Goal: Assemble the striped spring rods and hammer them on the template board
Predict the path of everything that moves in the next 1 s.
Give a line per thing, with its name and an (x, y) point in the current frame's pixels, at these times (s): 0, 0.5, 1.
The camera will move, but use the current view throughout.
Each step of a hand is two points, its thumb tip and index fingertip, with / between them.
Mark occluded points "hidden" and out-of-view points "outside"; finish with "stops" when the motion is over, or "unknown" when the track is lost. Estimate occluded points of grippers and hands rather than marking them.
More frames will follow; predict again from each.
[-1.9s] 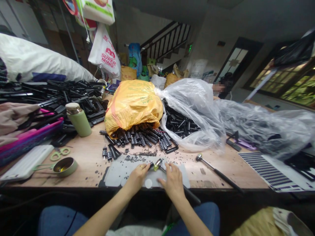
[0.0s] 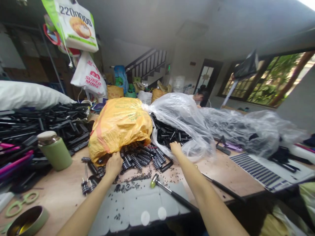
striped spring rod: hidden (145, 184) (136, 201)
black plastic casing: hidden (153, 178) (159, 201)
left hand: (120, 157)/(119, 154) (156, 176)/(152, 179) (140, 183)/(144, 180)
right hand: (167, 142)/(169, 140) (154, 175)/(153, 168) (156, 222)/(160, 184)

